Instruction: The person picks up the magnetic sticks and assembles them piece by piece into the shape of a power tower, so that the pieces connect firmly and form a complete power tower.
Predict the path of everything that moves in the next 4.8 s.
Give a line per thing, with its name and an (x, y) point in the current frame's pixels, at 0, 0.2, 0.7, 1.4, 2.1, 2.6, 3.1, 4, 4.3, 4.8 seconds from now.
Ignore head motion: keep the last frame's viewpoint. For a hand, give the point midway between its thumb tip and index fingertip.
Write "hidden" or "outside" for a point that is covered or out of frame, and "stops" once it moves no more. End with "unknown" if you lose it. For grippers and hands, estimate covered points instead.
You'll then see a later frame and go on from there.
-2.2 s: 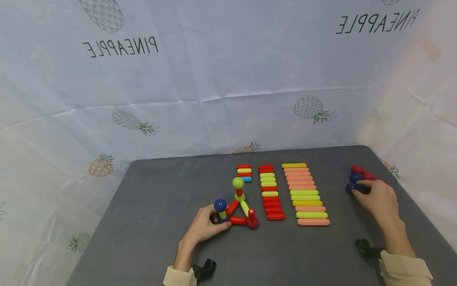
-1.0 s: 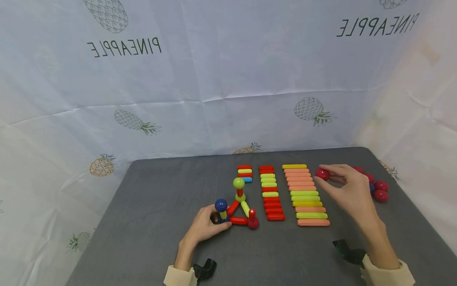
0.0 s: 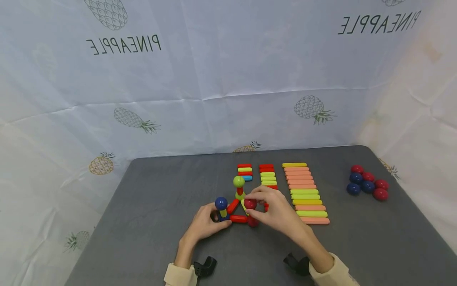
red magnetic ball: (251, 203) (251, 207) (252, 207) (253, 206) (253, 206) (253, 206) (253, 206) (253, 206) (253, 206) (273, 197)
long pink magnetic stick: (315, 221) (315, 221) (315, 221) (311, 221) (298, 218) (242, 221) (235, 217) (233, 213) (241, 215) (241, 215)
left hand: (227, 222) (227, 222) (227, 222) (228, 222) (226, 212) (226, 210) (225, 210) (227, 212) stops
right hand: (246, 209) (246, 212) (250, 213) (307, 228) (292, 222) (238, 224) (234, 222) (233, 219) (238, 213) (268, 197)

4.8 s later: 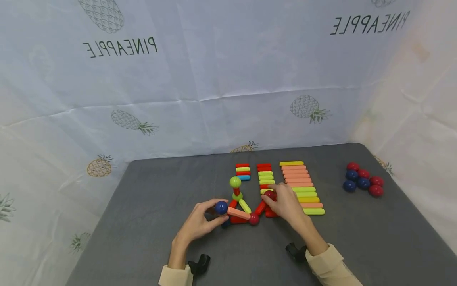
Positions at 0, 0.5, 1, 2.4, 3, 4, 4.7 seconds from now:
magnetic stick-and-ball tower frame: (236, 206) (236, 206) (235, 206) (224, 206) (223, 201) (223, 202) (223, 198)
red magnetic ball: (270, 195) (270, 195) (260, 197) (214, 213) (206, 200) stops
long pink magnetic stick: (239, 214) (239, 213) (239, 212) (216, 199) (216, 195) stops
long lime-green magnetic stick: (312, 211) (312, 211) (312, 211) (312, 211) (303, 211) (273, 205) (220, 205)
left hand: (228, 213) (228, 213) (228, 213) (220, 224) (212, 214) (212, 211) (212, 210)
right hand: (266, 195) (265, 196) (253, 201) (223, 228) (293, 212) (267, 211) (217, 211)

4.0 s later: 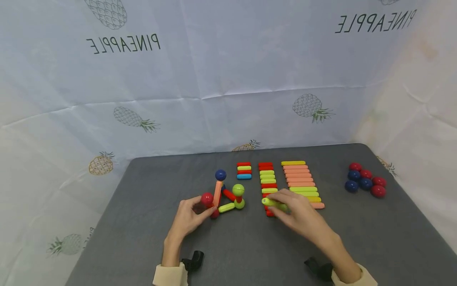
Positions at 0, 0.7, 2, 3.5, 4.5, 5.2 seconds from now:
red magnetic ball: (207, 199) (207, 198) (209, 200) (210, 189) (226, 181) (226, 182)
long pink magnetic stick: (218, 194) (218, 191) (219, 190) (226, 196) (234, 196) (234, 197)
long lime-green magnetic stick: (275, 204) (223, 204) (225, 200) (217, 203) (225, 198) (225, 198)
long pink magnetic stick: (316, 206) (316, 206) (316, 206) (294, 204) (235, 209) (229, 213)
left hand: (213, 209) (213, 208) (218, 213) (221, 213) (221, 217) (225, 221)
right hand: (268, 210) (218, 209) (229, 208) (292, 211) (235, 222) (229, 219)

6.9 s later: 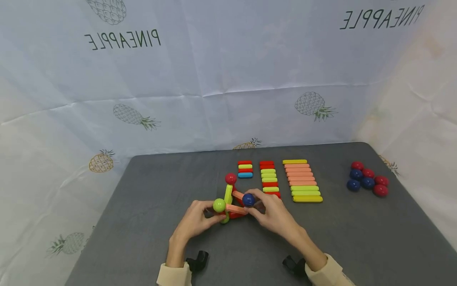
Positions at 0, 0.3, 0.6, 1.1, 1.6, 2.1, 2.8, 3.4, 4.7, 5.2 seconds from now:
red magnetic ball: (231, 179) (231, 178) (235, 182) (234, 183) (236, 184) (235, 185) (236, 183) (237, 184) (242, 189) (244, 186)
long pink magnetic stick: (238, 195) (238, 195) (241, 200) (241, 200) (242, 201) (242, 202) (243, 201) hidden (246, 206) (242, 205)
long pink magnetic stick: (236, 210) (236, 209) (236, 213) (236, 214) (237, 216) (238, 216) (238, 215) (236, 217) (236, 222) (226, 213)
short blue magnetic stick: (246, 175) (246, 175) (246, 175) (246, 175) (242, 177) (244, 182) (250, 182) (238, 211) (234, 213) (226, 204)
left hand: (225, 217) (225, 217) (226, 218) (228, 218) (231, 221) (231, 222) (235, 219) (236, 220) (230, 219) (223, 209)
right hand: (244, 207) (245, 207) (247, 211) (247, 184) (243, 180) (243, 184) (244, 185) (231, 217) (246, 171) (244, 177)

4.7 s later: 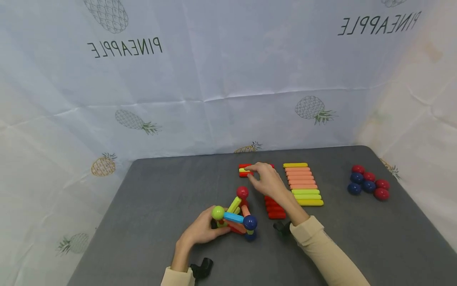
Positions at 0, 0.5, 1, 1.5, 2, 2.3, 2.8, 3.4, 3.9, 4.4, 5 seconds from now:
magnetic stick-and-ball tower frame: (237, 216) (233, 209) (232, 206) (229, 201) (227, 209) (227, 211) (227, 212) (226, 214) (228, 211) (230, 218) (228, 217)
red magnetic ball: (242, 193) (244, 190) (244, 187) (243, 186) hidden hidden hidden hidden hidden (227, 230) (227, 229)
long pink magnetic stick: (246, 211) (242, 209) (241, 205) (237, 204) (236, 213) (236, 218) hidden hidden hidden (225, 228) hidden
long lime-green magnetic stick: (233, 207) (232, 200) (232, 197) (231, 192) (230, 198) (230, 202) (229, 202) hidden hidden (237, 220) (237, 220)
long pink magnetic stick: (236, 226) (226, 217) (226, 215) hidden hidden hidden hidden hidden hidden (230, 208) (229, 208)
short blue magnetic stick: (233, 218) (226, 209) (226, 204) (221, 197) (221, 202) (221, 204) (221, 205) (221, 207) (227, 199) stops
short red magnetic stick: (244, 175) (246, 178) (245, 180) (243, 173) (238, 201) (238, 209) (233, 215) (231, 221) (221, 214) stops
left hand: (230, 223) (223, 213) (226, 212) (223, 208) (226, 214) (227, 218) (228, 219) (226, 222) (214, 216) (216, 221) (225, 226)
right hand: (246, 175) (244, 181) (244, 182) (238, 176) (231, 207) (233, 218) (231, 221) (230, 227) (222, 238) (230, 175) (244, 176)

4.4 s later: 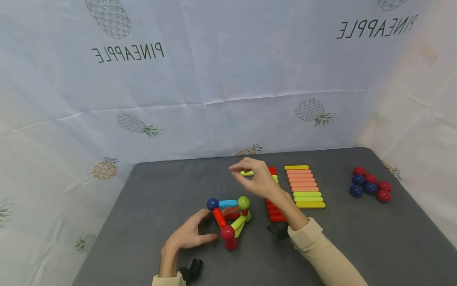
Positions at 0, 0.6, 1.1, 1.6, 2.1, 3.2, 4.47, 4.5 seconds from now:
short lime-green magnetic stick: (247, 173) (245, 174) (248, 184) (244, 180) (238, 196) (235, 221) stops
left hand: (217, 224) (226, 229) (224, 228) (226, 228) (228, 227) (228, 229) (224, 227) (224, 227)
right hand: (230, 177) (245, 179) (246, 186) (238, 184) (233, 202) (232, 227) (234, 218) (235, 212)

